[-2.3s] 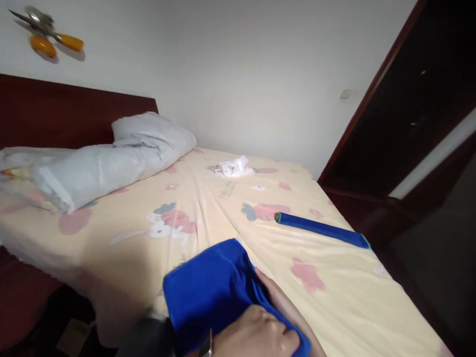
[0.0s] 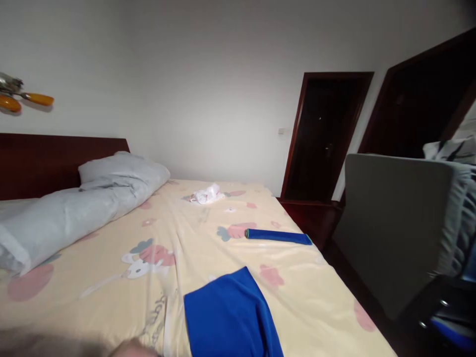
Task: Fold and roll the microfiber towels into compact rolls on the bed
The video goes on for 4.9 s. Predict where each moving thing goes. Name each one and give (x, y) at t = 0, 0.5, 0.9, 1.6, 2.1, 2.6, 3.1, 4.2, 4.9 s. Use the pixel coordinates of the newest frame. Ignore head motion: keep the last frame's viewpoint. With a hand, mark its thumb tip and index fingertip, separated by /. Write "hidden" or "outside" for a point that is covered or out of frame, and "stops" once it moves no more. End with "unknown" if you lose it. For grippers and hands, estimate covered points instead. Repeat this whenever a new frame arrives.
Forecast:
blue microfiber towel: hidden (219, 173) (217, 246) (223, 267) (221, 266) (221, 271) (220, 273) (219, 262) (218, 260)

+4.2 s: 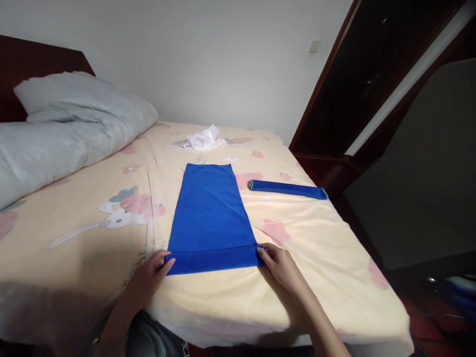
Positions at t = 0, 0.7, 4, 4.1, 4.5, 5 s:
left hand: (172, 260)/(170, 259) (175, 274)/(185, 263) unknown
right hand: (260, 248)/(256, 250) (259, 266)/(248, 255) unknown

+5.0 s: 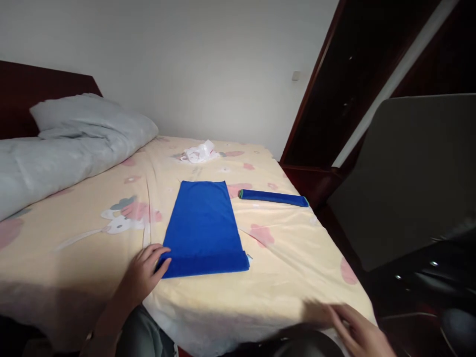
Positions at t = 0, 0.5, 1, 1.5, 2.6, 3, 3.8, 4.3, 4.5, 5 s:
left hand: (168, 259)/(170, 252) (169, 262)/(164, 264) (168, 260)/(151, 269) (178, 278)/(185, 261) (161, 252)/(163, 243) (157, 269)/(175, 254) (163, 251)/(163, 246) (163, 251)/(164, 246) (165, 253)/(160, 260) (162, 268)/(174, 253)
right hand: (306, 294)/(300, 296) (234, 256)/(240, 254) (238, 251)/(248, 258) (240, 272)/(231, 258) (239, 245)/(239, 248) (241, 261)/(235, 248) (243, 242)/(240, 235) (240, 238)/(237, 233) (240, 239)/(238, 235) (243, 257)/(235, 246)

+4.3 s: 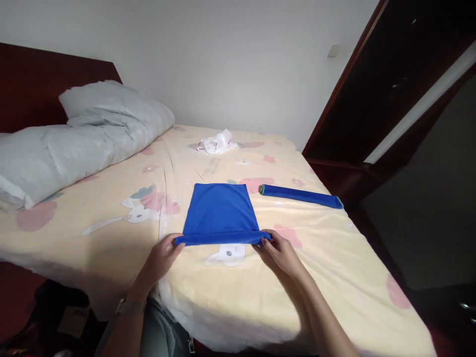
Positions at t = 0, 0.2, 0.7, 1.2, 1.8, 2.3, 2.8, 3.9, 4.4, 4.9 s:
blue microfiber towel: (221, 215) (221, 232) (222, 232) (222, 232) (222, 231) (226, 241) (224, 234) (243, 206) (300, 191) (299, 188)
left hand: (181, 245)/(182, 239) (184, 247)/(178, 253) (180, 263)/(192, 248) (182, 244)/(179, 242) (179, 256)/(190, 240) (181, 245)/(181, 243) (184, 243)/(187, 235) (206, 203)/(197, 203) (278, 180)/(275, 181) (268, 180)/(262, 180)
right hand: (264, 238)/(259, 233) (265, 240)/(261, 235) (268, 261)/(259, 248) (266, 236)/(263, 232) (263, 248)/(257, 234) (272, 241)/(270, 234) (265, 238)/(261, 229) (290, 201)/(294, 194) (331, 191)/(336, 190) (331, 195)/(335, 198)

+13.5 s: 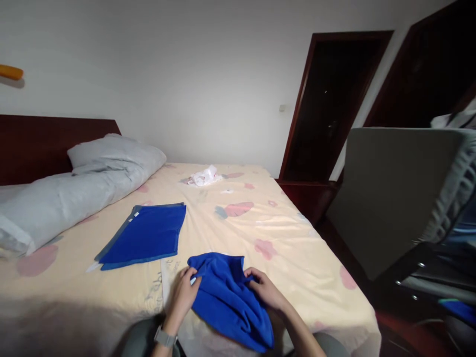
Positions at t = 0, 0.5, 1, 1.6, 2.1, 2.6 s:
blue microfiber towel: (229, 296) (242, 258) (255, 217) (251, 194) (247, 236) (249, 242)

